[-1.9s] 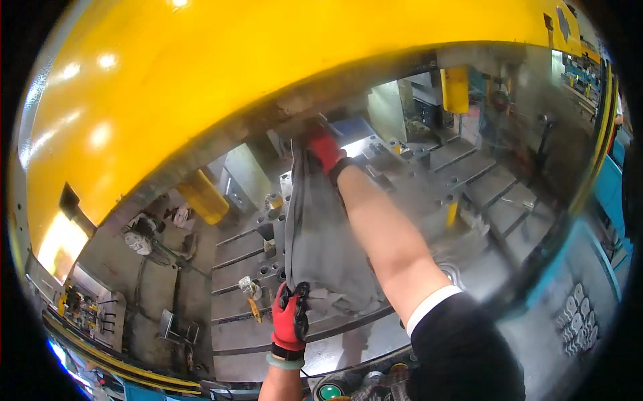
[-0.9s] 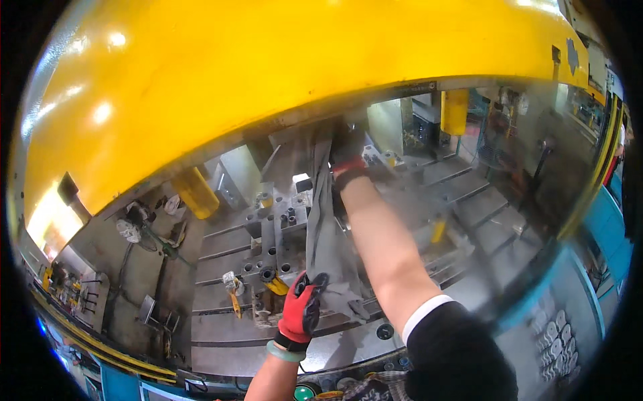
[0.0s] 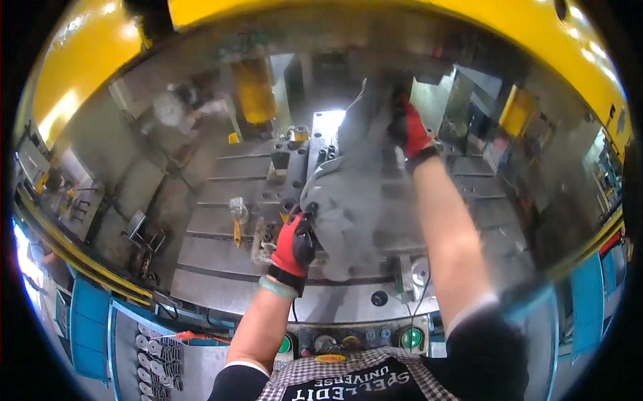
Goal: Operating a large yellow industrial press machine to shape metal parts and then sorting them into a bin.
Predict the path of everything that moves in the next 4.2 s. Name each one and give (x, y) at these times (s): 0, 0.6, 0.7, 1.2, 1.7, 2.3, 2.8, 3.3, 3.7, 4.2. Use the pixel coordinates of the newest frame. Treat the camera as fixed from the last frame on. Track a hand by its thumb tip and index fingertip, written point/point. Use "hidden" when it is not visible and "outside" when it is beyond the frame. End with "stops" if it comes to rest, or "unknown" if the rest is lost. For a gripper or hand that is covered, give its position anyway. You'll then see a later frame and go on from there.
gray cloth rag: (352, 190) (325, 235) (301, 254) (222, 255) stops
round stamped metal plate: (421, 273) (421, 273) (421, 273) (421, 273) (424, 274) (419, 267) (425, 272) (417, 192) (389, 145) (383, 152)
left hand: (312, 219)/(317, 208) (288, 265)/(302, 257) (255, 268)/(266, 258) (215, 268)/(212, 262) (257, 308)/(262, 299) (278, 303)/(283, 294) (281, 320)/(286, 312) (273, 318)/(276, 311) (256, 322)/(258, 316) (277, 328)/(280, 326)
right hand: (384, 115)/(381, 105) (333, 315)/(325, 292) (355, 322)/(346, 300) (432, 305)/(435, 293) (441, 291)/(422, 289) (429, 276)/(414, 272) (445, 287)/(430, 277) (458, 223)/(435, 205) (415, 139)/(390, 136) (427, 257)/(410, 257)

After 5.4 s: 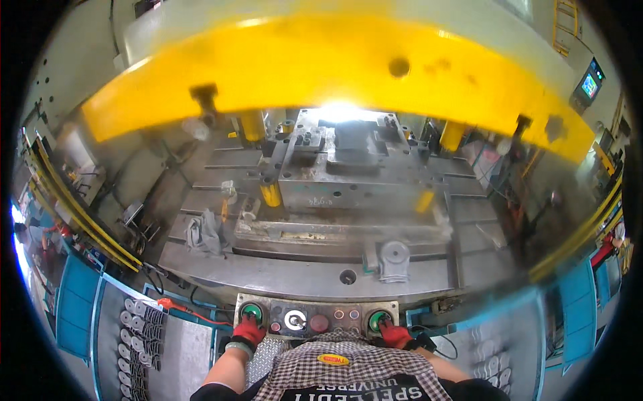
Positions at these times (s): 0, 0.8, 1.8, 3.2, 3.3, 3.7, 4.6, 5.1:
round stamped metal plate: (353, 138) (353, 138) (331, 140) (334, 263) stops
round stamped metal plate: (394, 259) (394, 259) (393, 261) (363, 134) (363, 138) (351, 142) stops
left hand: (266, 329)/(252, 315) (282, 303)/(274, 298) (320, 146)/(330, 142) (318, 285)/(312, 268) (310, 284)/(303, 268) (267, 310)/(258, 307) (265, 321)/(252, 314) (265, 321)/(253, 312)
right hand: (382, 338)/(380, 323) (375, 333)/(379, 322) (422, 272)/(400, 264) (375, 127)/(356, 124) (378, 130)/(360, 126) (375, 306)/(378, 305) (374, 339)/(379, 329) (374, 337)/(380, 328)

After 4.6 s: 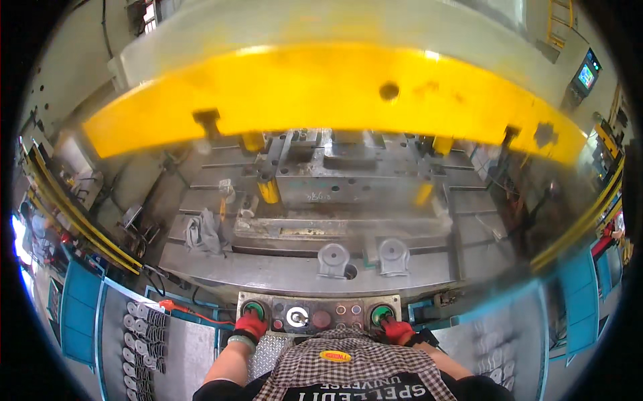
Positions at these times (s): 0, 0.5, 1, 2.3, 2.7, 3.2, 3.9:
round stamped metal plate: (348, 139) (348, 134) (349, 129) (334, 257) stops
round stamped metal plate: (394, 256) (394, 256) (394, 256) (403, 223) (351, 134) stops
left hand: (267, 320)/(254, 312) (267, 319)/(255, 310) (362, 142)/(343, 119) (349, 278)/(339, 254) (348, 281)/(337, 257) (306, 277)/(296, 262) (264, 323)/(254, 317)
right hand: (377, 333)/(382, 323) (377, 332)/(382, 322) (389, 316)/(387, 315) (445, 251)/(422, 238) (395, 146)/(377, 132) (391, 146)/(367, 140) (384, 339)/(381, 323)

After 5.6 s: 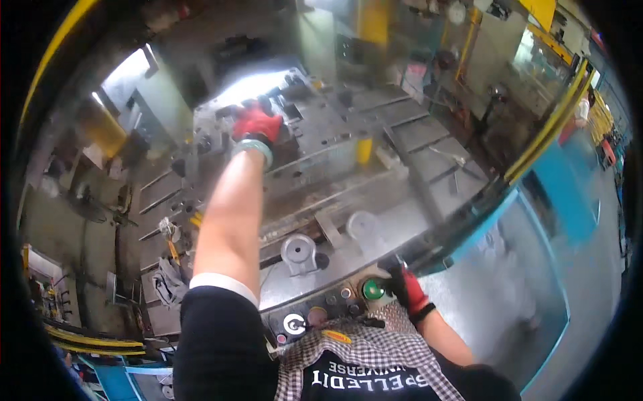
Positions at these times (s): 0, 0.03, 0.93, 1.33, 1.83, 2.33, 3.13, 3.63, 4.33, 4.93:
round stamped metal plate: (258, 106) (261, 107) (305, 247) (317, 244) stops
round stamped metal plate: (365, 230) (365, 230) (382, 205) (280, 108) (270, 109) (269, 109) (271, 113) (271, 113) (271, 113) hidden
left hand: (287, 114)/(258, 98) (283, 114)/(254, 99) (330, 268)/(308, 246) (310, 271)/(289, 250) (274, 290)/(256, 277) (274, 292)/(260, 279) (247, 327)/(228, 326) (261, 331)/(239, 332) (259, 330)/(237, 333) (259, 329)/(244, 330)
right hand: (392, 272)/(387, 265) (389, 270)/(386, 261) (425, 225)/(398, 217) (322, 106)/(295, 99) (301, 97)/(271, 99) (289, 92)/(257, 102) (344, 271)/(348, 269) (371, 292)/(381, 289) stops

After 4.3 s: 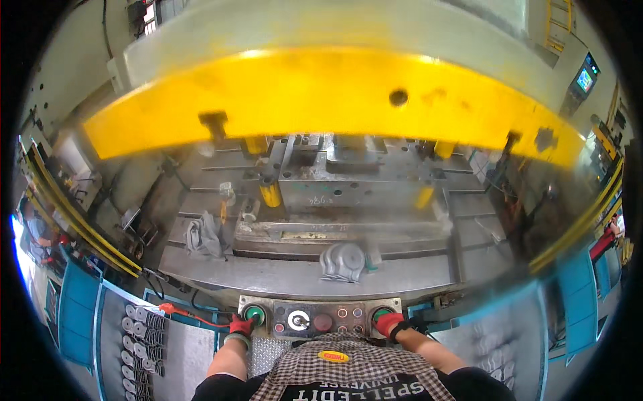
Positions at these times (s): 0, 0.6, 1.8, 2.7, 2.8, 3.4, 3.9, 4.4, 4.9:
round stamped metal plate: (352, 143) hidden (338, 140) (347, 260) (350, 262) (339, 258) (339, 259) (341, 259) (335, 259)
left hand: (255, 319)/(231, 314) (255, 319)/(239, 315) (332, 154)/(338, 143) (336, 277)/(309, 263) (341, 284)/(318, 272) (330, 276)/(310, 250) (333, 291)/(321, 261) (336, 289)/(305, 259) (331, 281)/(301, 263)
right hand: (372, 322)/(381, 324) (372, 322)/(382, 324) (381, 316)/(380, 305) (363, 263)/(353, 264) (361, 265)/(355, 267) (358, 266)/(364, 258) (355, 241)/(339, 243) (350, 249)/(340, 250) (348, 248)/(333, 252)

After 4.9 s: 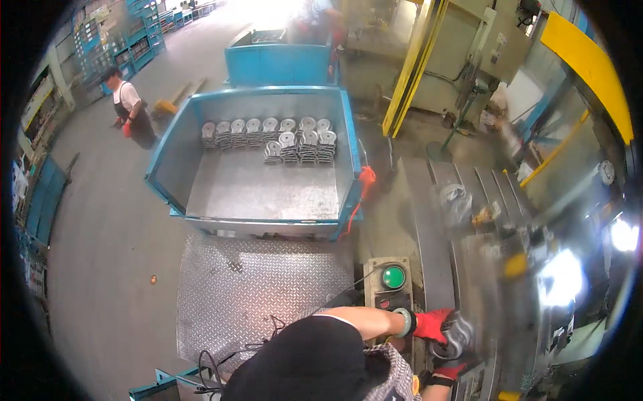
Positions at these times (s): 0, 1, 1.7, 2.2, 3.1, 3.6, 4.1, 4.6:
round stamped metal plate: (453, 335) (335, 217) (277, 178) (248, 168) hidden hidden hidden hidden
left hand: (444, 343)/(456, 309) (323, 202)/(331, 194) (265, 176)/(270, 177) (243, 170)/(246, 171) (249, 177)/(247, 186) (294, 199)/(288, 203) (299, 281)/(293, 280) (326, 357)/(320, 354)
right hand: (473, 347)/(463, 333) (378, 221)/(351, 211) (309, 161)/(291, 164) (324, 196)/(308, 202) (308, 232)/(298, 231) (229, 321)/(231, 320) (149, 314)/(159, 307) (164, 362)/(178, 359)

